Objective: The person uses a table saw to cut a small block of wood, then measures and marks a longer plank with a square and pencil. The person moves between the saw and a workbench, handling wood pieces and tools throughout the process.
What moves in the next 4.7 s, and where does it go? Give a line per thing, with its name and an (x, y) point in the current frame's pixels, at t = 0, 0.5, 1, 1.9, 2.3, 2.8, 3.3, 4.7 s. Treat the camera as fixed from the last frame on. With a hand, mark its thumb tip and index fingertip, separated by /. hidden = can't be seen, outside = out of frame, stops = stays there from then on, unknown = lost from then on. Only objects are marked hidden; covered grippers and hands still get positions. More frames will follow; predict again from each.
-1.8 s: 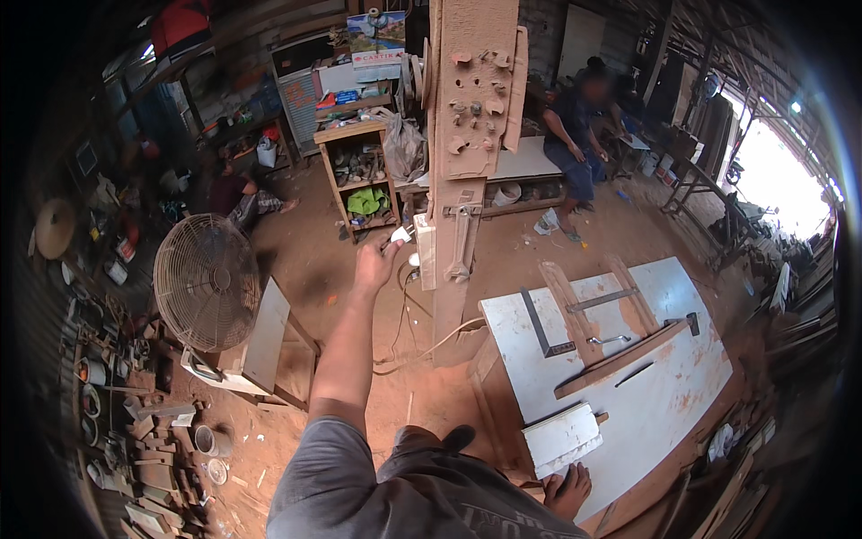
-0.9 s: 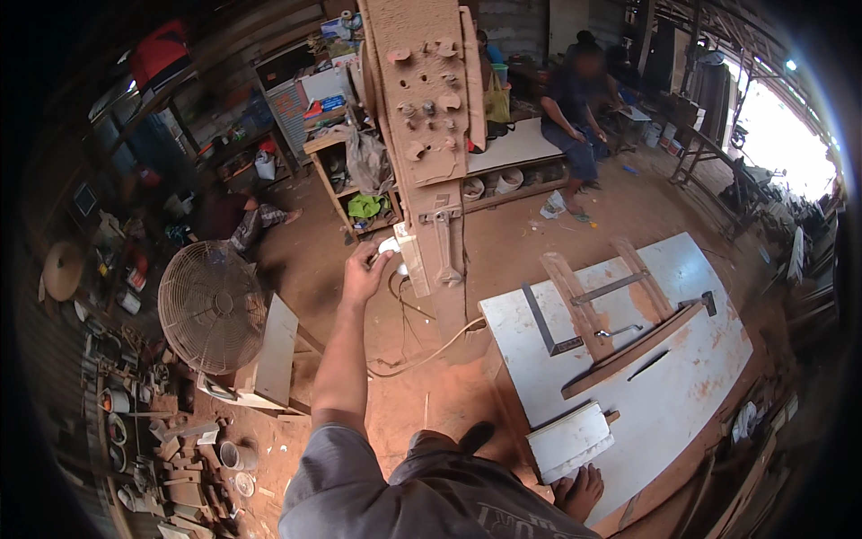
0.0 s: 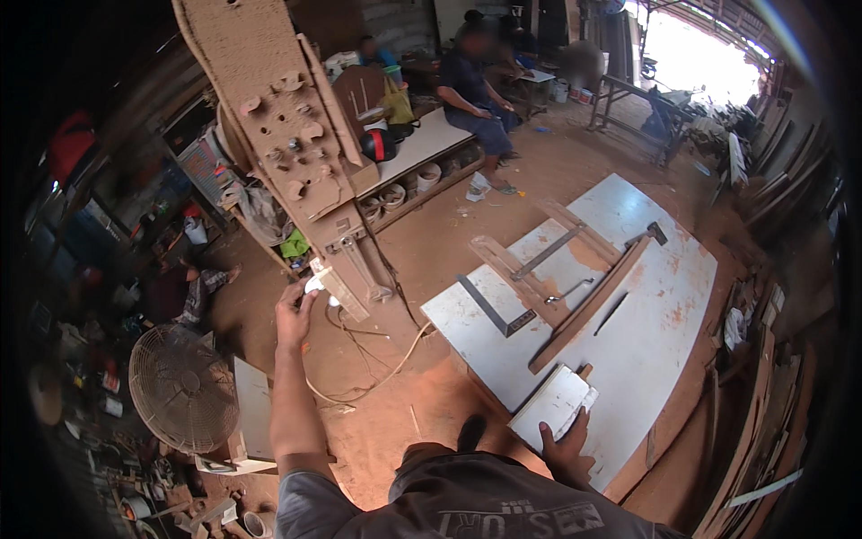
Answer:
white-painted wood block: (554, 407) (553, 408) (552, 407) (548, 400) (556, 388) (571, 375) (583, 360) (594, 346)
left hand: (314, 293)/(309, 281) (311, 283)/(313, 281) (310, 289)/(310, 283) (452, 378)/(438, 349) (523, 404)/(548, 382) (545, 383)/(559, 365) (553, 363)/(560, 350) (565, 347)/(573, 335)
right hand: (547, 427)/(581, 408) (548, 427)/(581, 408) (548, 428)/(581, 408) (540, 411)/(580, 405) (539, 400)/(580, 388) (541, 415)/(585, 380) (557, 401)/(597, 366) (575, 384)/(598, 352)

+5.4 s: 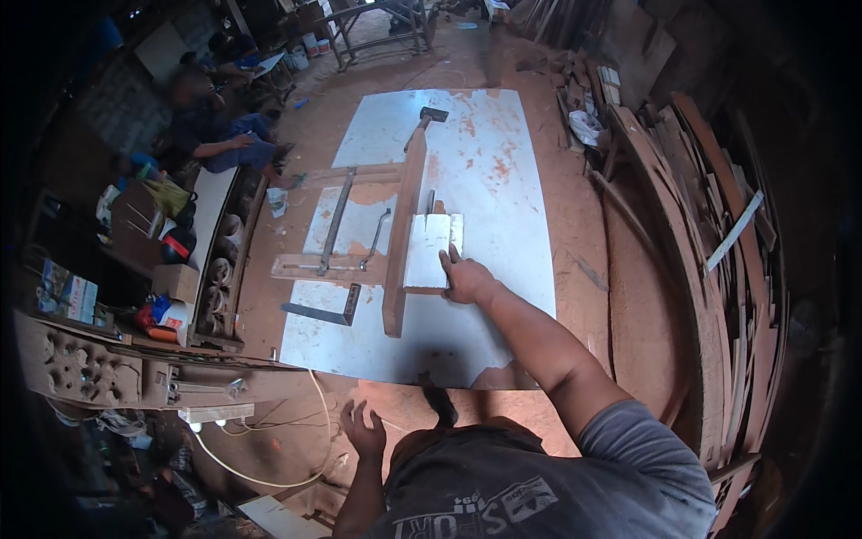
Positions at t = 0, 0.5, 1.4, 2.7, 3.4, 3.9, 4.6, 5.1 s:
white-painted wood block: (434, 251) (435, 242) (440, 228) (439, 206) (448, 234) (442, 236) (461, 313) (443, 322)
left hand: (374, 411)/(363, 402) (396, 452)/(389, 450) (407, 436)/(407, 437) (437, 496)/(430, 487) (404, 438)/(400, 435) (412, 485)/(407, 481) (484, 354)/(475, 332) (465, 352)/(455, 340)
right hand: (447, 294)/(444, 251) (452, 279)/(446, 240) (454, 266)/(451, 225) (453, 237)/(449, 203) (458, 276)/(464, 250) (446, 259)/(460, 266) (563, 319)/(563, 315) (692, 285)/(694, 287)

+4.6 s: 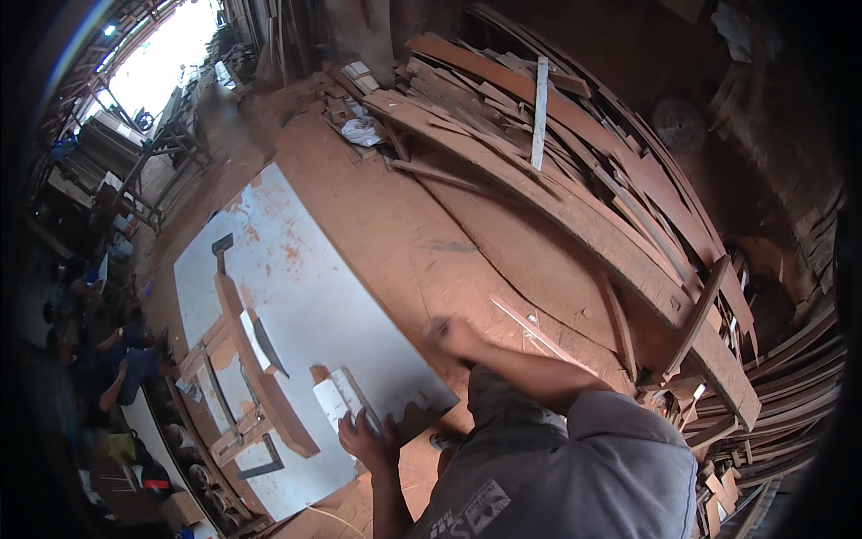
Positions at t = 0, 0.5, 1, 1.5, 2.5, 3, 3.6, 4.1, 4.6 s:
white-painted wood block: (342, 403) (340, 416) (342, 415) (347, 431) (348, 414) (348, 414) (348, 414) (348, 414) (318, 426)
white-topped wood offcut: (255, 342) (255, 342) (255, 342) (255, 342) (255, 342) (248, 318) (230, 275) stops
long thin white-faced wooden stick: (540, 112) (540, 112) (549, 104) (541, 90) (304, 443) (280, 397) (241, 345) (254, 416) (269, 426)
left hand: (384, 419)/(361, 410) (371, 428)/(357, 424) (366, 431)/(347, 428) (386, 439)/(367, 428) (367, 500)/(354, 498) (327, 475)/(315, 472) (258, 399)/(248, 397) (292, 465)/(269, 461) (360, 458)/(331, 443)
right hand: (427, 335)/(427, 329) (530, 194)/(535, 193) (536, 163)/(549, 161) (559, 153)/(567, 151) (389, 402)/(380, 400) (385, 371)/(378, 369) (394, 356)/(390, 353) (394, 418)/(373, 380) (364, 451)/(328, 399)

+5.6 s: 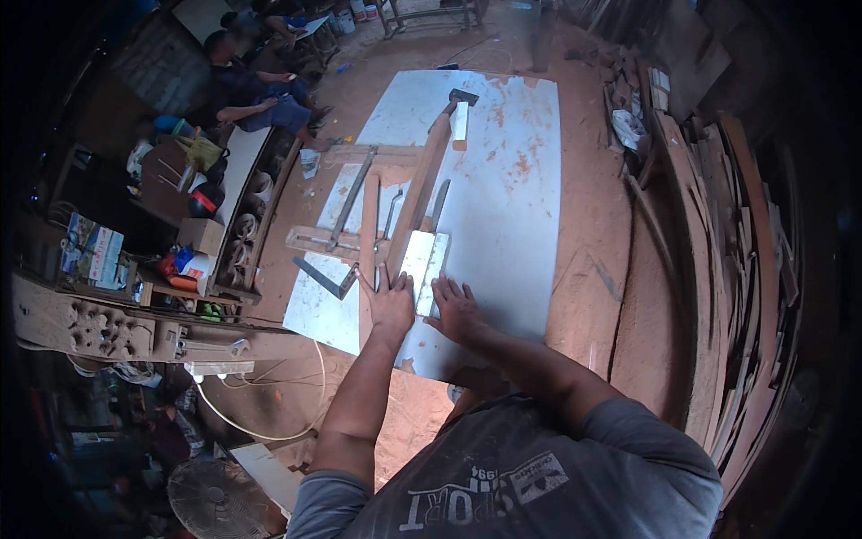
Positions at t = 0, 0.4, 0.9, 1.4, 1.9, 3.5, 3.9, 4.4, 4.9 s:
white-painted wood block: (423, 271) (425, 265) (420, 258) (425, 251) (428, 243) (434, 216) (434, 210) (437, 202) (464, 185)
white-topped wood offcut: hidden hidden hidden hidden hidden hidden hidden (433, 191) (440, 174)
long thin white-faced wooden stick: (368, 256) (368, 256) (364, 250) (384, 304) (394, 364) (398, 346) (404, 335) (402, 318) (409, 292)
left hand: (406, 295)/(406, 277) (407, 302)/(405, 274) (370, 326)/(344, 305) (379, 411)/(371, 387) (383, 459)/(378, 436) (387, 421)/(384, 403) (391, 409)/(387, 391) (390, 387)/(386, 372) (388, 356)/(390, 349)
right hand: (426, 321)/(435, 281) (428, 311)/(437, 274) (428, 304)/(437, 265) (431, 297)/(440, 257) (435, 288)/(443, 248) (444, 256)/(450, 218) (445, 247)/(449, 210) (448, 235)/(451, 205) (476, 216)/(482, 196)

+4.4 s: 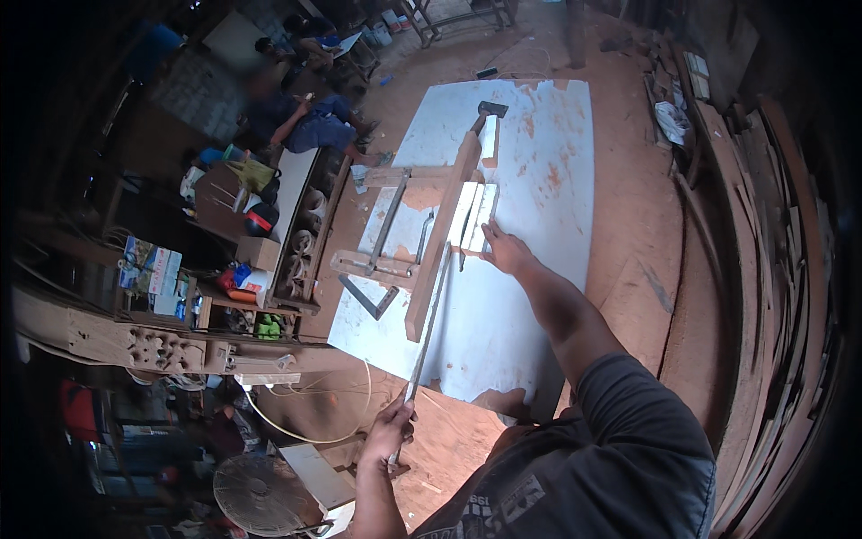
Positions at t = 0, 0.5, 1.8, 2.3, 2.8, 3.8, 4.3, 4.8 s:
white power plug with cord: (246, 387) (246, 387) (246, 387) (246, 387) (246, 387) (233, 339) stops
white-painted wood block: (477, 218) (503, 200) (548, 268) (557, 294) (574, 288) (574, 288) (553, 295) (548, 303)
white-topped wood offcut: (462, 214) (468, 196) (488, 160) stops
long thin white-faced wooden stick: (426, 342) (433, 318) (428, 281) (406, 296) (407, 305) stops
left hand: (412, 404)/(413, 389) (413, 376)/(418, 369) (422, 337)/(414, 324) (411, 355)/(393, 339) (317, 363)/(301, 363) (238, 361)/(227, 358) (338, 363)/(324, 366) (517, 388)/(500, 358)
right hand: (484, 255)/(487, 224) (512, 234)/(517, 213) (548, 314)/(561, 294) (543, 349)/(568, 332) (660, 364)/(669, 368) (642, 337)/(652, 335) (550, 331)/(574, 315) (544, 331)/(566, 309)

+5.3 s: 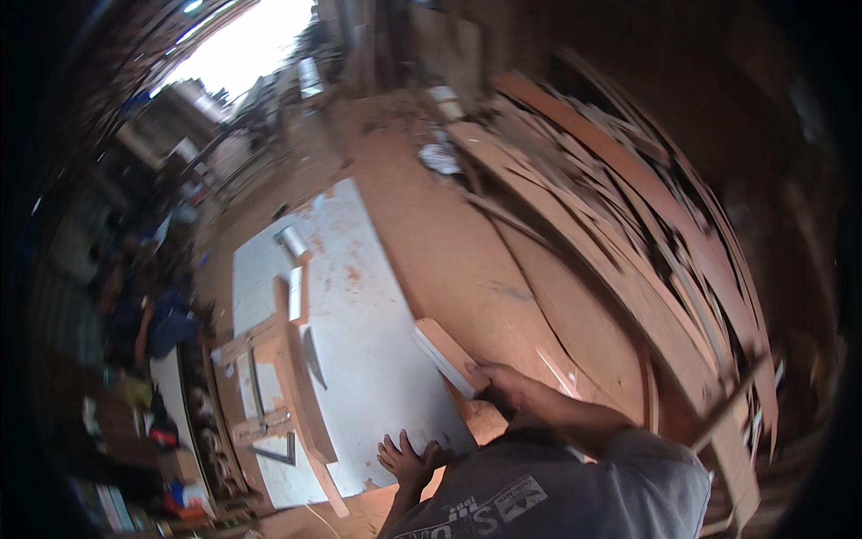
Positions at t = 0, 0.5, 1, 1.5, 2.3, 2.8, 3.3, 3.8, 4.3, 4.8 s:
white-painted wood block: (448, 356) (535, 430) (638, 420) (704, 364) (705, 343) (726, 325) (726, 325) (726, 325) (726, 325) (734, 326)
grey-edged wooden plank: hidden (703, 322) (703, 322) (703, 322) (703, 322) (691, 304) (695, 290) (691, 291) (736, 302) (721, 305)
left hand: (436, 448)/(401, 433) (438, 445)/(404, 428) (429, 443)/(401, 431) (427, 443)/(399, 435) (447, 423)/(414, 409) (452, 445)/(411, 437) (441, 459)/(407, 452) (456, 447)/(423, 439) (458, 467)/(432, 461) (476, 461)/(459, 452)
right hand: (469, 366)/(461, 367) (536, 448)/(521, 430) (635, 409)/(619, 403) (692, 352)/(678, 353) (683, 339)/(675, 348) (694, 317)/(706, 313) (706, 301)/(704, 303) (704, 311)/(699, 314) (708, 314)/(713, 308) (690, 342)/(703, 322)

